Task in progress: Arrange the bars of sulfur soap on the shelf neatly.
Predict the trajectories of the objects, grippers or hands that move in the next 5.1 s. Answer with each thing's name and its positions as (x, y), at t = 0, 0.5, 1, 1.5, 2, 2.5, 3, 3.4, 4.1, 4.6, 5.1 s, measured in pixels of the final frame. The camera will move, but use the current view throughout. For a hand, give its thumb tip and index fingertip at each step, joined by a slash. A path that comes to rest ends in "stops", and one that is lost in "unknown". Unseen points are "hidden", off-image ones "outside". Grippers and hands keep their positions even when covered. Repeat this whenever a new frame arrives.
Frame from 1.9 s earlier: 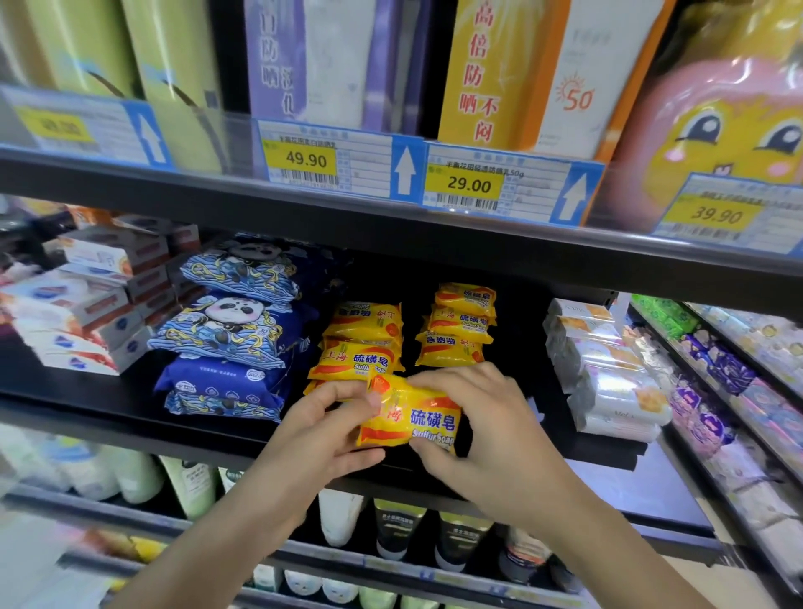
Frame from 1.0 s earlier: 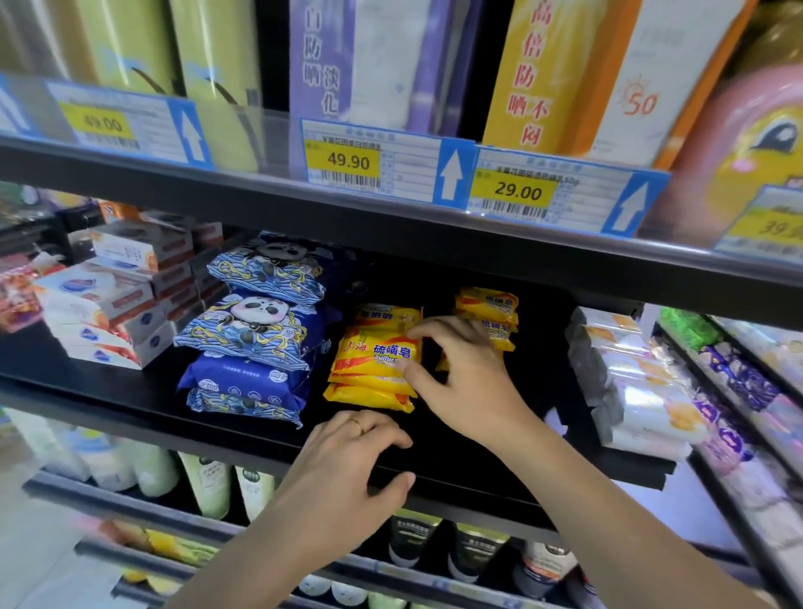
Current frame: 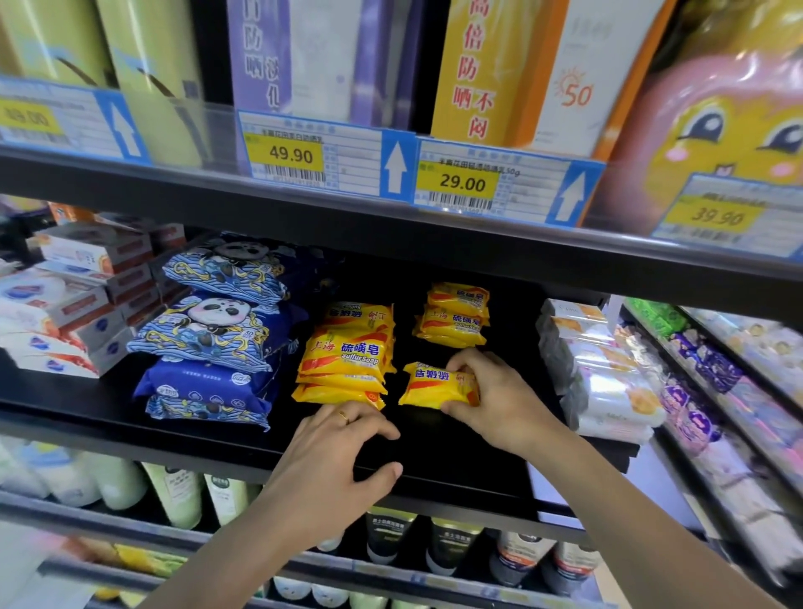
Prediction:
yellow sulfur soap bar: (439, 388) (447, 409) (438, 434) (425, 428) (440, 441) (435, 445) (452, 434) (445, 429) (413, 465) (388, 451) (329, 434)
left hand: (401, 465)/(402, 435) (398, 423)/(395, 421) (423, 434)/(422, 416) (412, 444)/(408, 407) (416, 455)/(426, 414) (397, 458)/(422, 386) (360, 414)/(380, 399) (371, 381)/(393, 417) (404, 430)/(411, 448) (378, 426)/(383, 425) (311, 459)/(317, 420)
right hand: (444, 406)/(447, 369) (449, 434)/(458, 380) (440, 464)/(445, 395) (489, 417)/(491, 371) (468, 393)/(430, 454) (445, 433)/(433, 443) (458, 439)/(455, 418) (449, 445)/(453, 409) (434, 495)/(418, 450) (394, 495)/(395, 428) (350, 458)/(353, 423)

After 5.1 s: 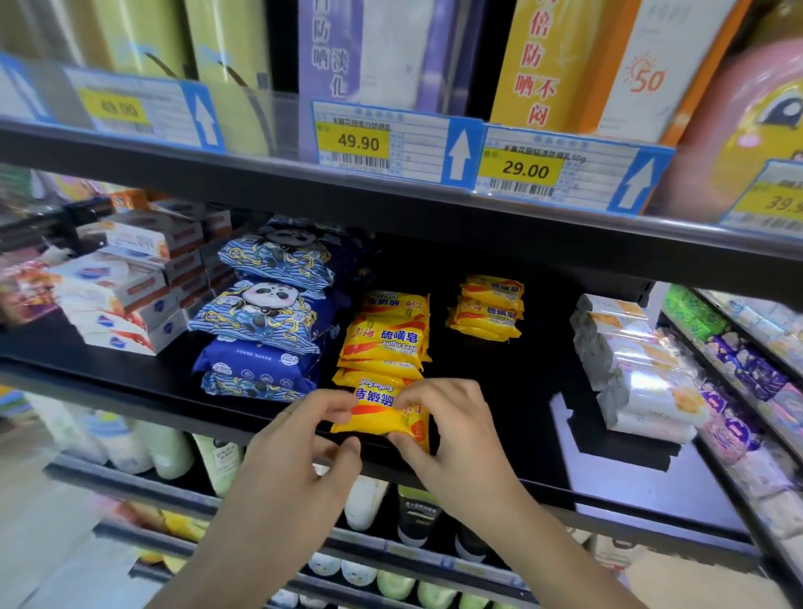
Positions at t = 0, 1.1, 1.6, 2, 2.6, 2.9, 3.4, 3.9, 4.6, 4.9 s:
yellow sulfur soap bar: (381, 412) (407, 401) stops
yellow sulfur soap bar: (487, 310) (487, 310) (487, 310) (495, 291) (511, 389) (498, 415) (469, 416) (474, 411) (476, 424) (485, 425)
left hand: (358, 437)/(365, 401) (444, 443)/(444, 422) (445, 448)/(445, 431) (448, 447)/(446, 431) (437, 383)/(426, 348) (480, 406)/(471, 394) (453, 426)/(451, 406) (452, 435)/(453, 400) (399, 434)/(452, 367) (399, 446)/(459, 359)
right hand: (390, 440)/(394, 407) (506, 349)/(508, 319) (490, 302)/(498, 282) (497, 298)/(497, 279) (507, 420)/(523, 366) (493, 447)/(516, 382) (502, 433)/(526, 373) (532, 370)/(477, 409) (480, 416)/(462, 420) (482, 418)/(470, 417)

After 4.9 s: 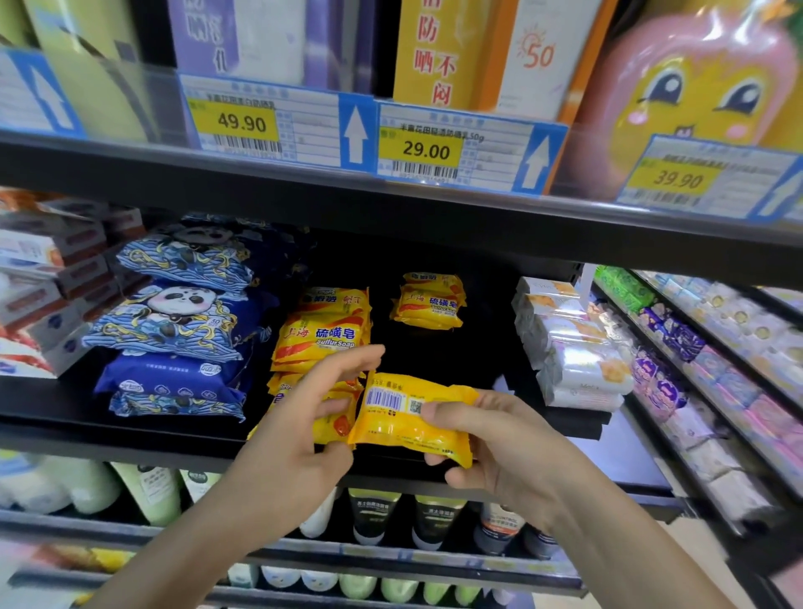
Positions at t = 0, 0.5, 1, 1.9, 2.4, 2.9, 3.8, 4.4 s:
yellow sulfur soap bar: (415, 418) (419, 405) (404, 415) (351, 416) (309, 396) stops
yellow sulfur soap bar: (428, 305) (428, 305) (428, 305) (428, 305) (428, 305) (428, 305) (423, 305) (437, 346)
left hand: (335, 448)/(388, 353) (362, 387)/(371, 368) (353, 366)/(388, 395) (308, 406)/(310, 394) (276, 466)/(284, 448) (293, 470)/(304, 448) (383, 420)/(395, 408) (384, 406)/(392, 384)
right hand: (417, 411)/(408, 410) (425, 416)/(426, 383) (410, 439)/(407, 394) (351, 448)/(353, 405) (305, 417)/(305, 392) (311, 435)/(310, 388) (433, 323)/(426, 293) (449, 366)/(439, 326)

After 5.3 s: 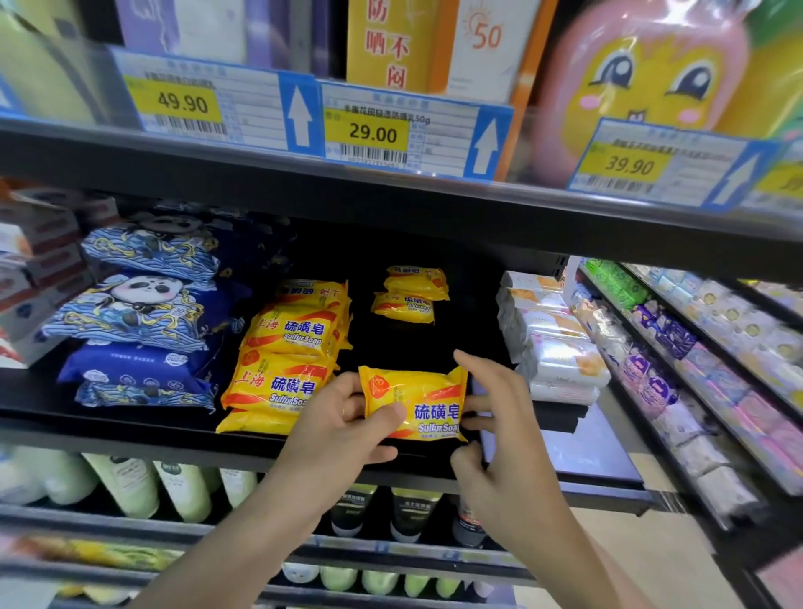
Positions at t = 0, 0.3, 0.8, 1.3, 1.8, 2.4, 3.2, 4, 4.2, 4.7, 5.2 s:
yellow sulfur soap bar: (414, 403) (428, 404) (455, 411) (468, 398) (450, 415) (445, 392) (456, 404) (449, 391) (460, 383) (464, 392) (464, 392)
left hand: (400, 407)/(398, 383) (409, 405)/(407, 375) (430, 411)/(428, 377) (380, 387)/(401, 387) (440, 397)/(441, 403) (425, 396)/(421, 372) (401, 428)/(427, 356) (412, 380)/(415, 370) (401, 404)/(405, 364) (407, 415)/(404, 392) (406, 410)/(409, 388)
right hand: (463, 448)/(451, 362) (471, 430)/(471, 359) (461, 420)/(459, 389) (475, 416)/(480, 384) (475, 439)/(463, 407) (508, 374)/(494, 356) (468, 401)/(450, 385) (441, 423)/(430, 366) (453, 396)/(444, 345) (430, 323)/(426, 293) (426, 294)/(418, 266)

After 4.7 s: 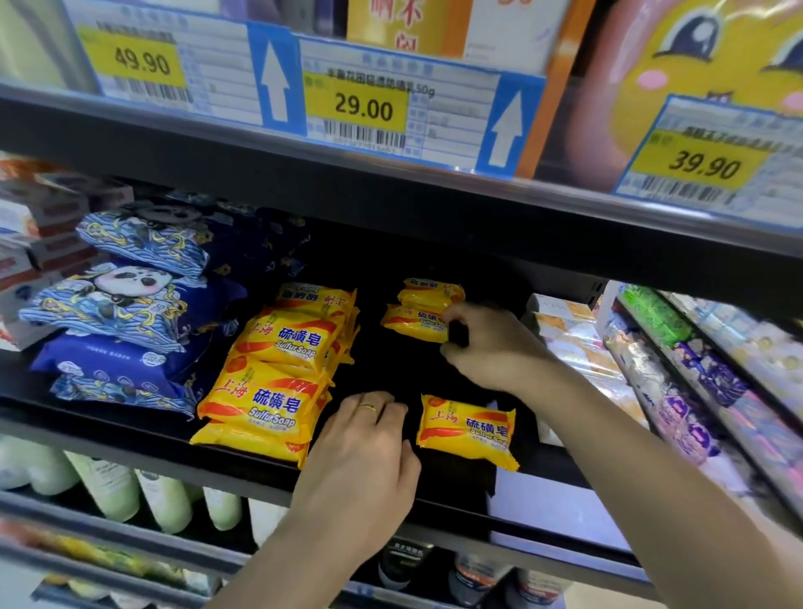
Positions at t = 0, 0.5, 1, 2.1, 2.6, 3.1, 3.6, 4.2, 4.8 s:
yellow sulfur soap bar: (432, 293) (427, 293) (427, 312) (406, 436) (432, 468) (438, 455) (455, 458) (435, 479) (475, 409)
left hand: (403, 447)/(404, 418) (401, 441)/(409, 414) (403, 439)/(413, 407) (393, 442)/(391, 410) (412, 482)/(426, 438) (359, 464)/(407, 384) (373, 400)/(398, 420) (428, 433)/(432, 441) (404, 418)/(411, 396)
right hand: (441, 343)/(439, 310) (442, 311)/(436, 280) (447, 318)/(443, 282) (473, 485)/(471, 392) (475, 398)/(426, 463) (454, 444)/(441, 442) (470, 463)/(462, 437) (451, 502)/(440, 461) (474, 441)/(464, 382)

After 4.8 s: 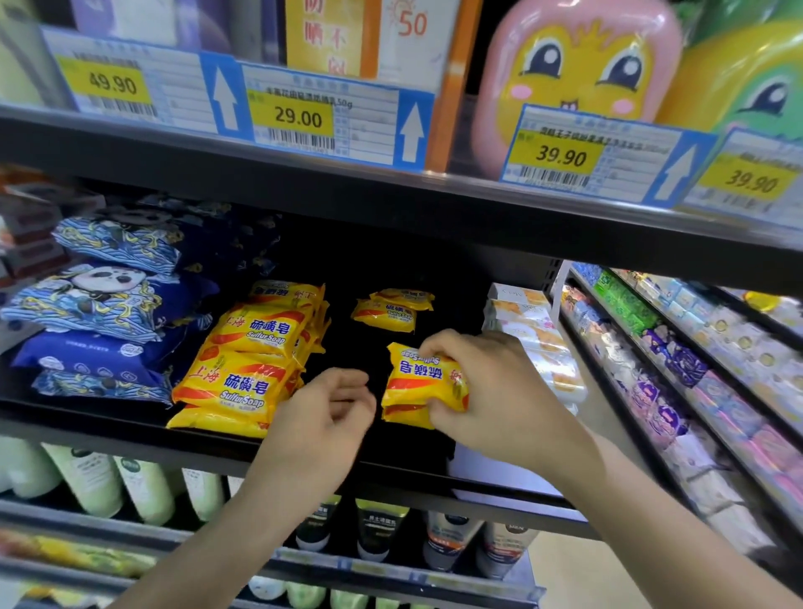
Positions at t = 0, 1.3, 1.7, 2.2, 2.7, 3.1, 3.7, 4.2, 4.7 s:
yellow sulfur soap bar: (384, 315) (381, 313) (391, 320) (390, 336) (392, 385) (396, 385) (397, 405) (400, 396) (407, 401)
left hand: (367, 394)/(374, 374) (366, 434)/(369, 407) (366, 430)/(370, 407) (352, 350)/(352, 341) (378, 389)/(379, 379) (386, 413)/(374, 381) (376, 425)/(380, 383) (319, 401)/(345, 347) (331, 357)/(347, 385)
right hand: (428, 409)/(420, 358) (387, 330)/(389, 298) (396, 336)/(395, 304) (403, 366)/(403, 318) (415, 420)/(412, 349) (450, 363)/(439, 332) (420, 377)/(400, 398) (423, 399)/(412, 395) (437, 415)/(431, 382)

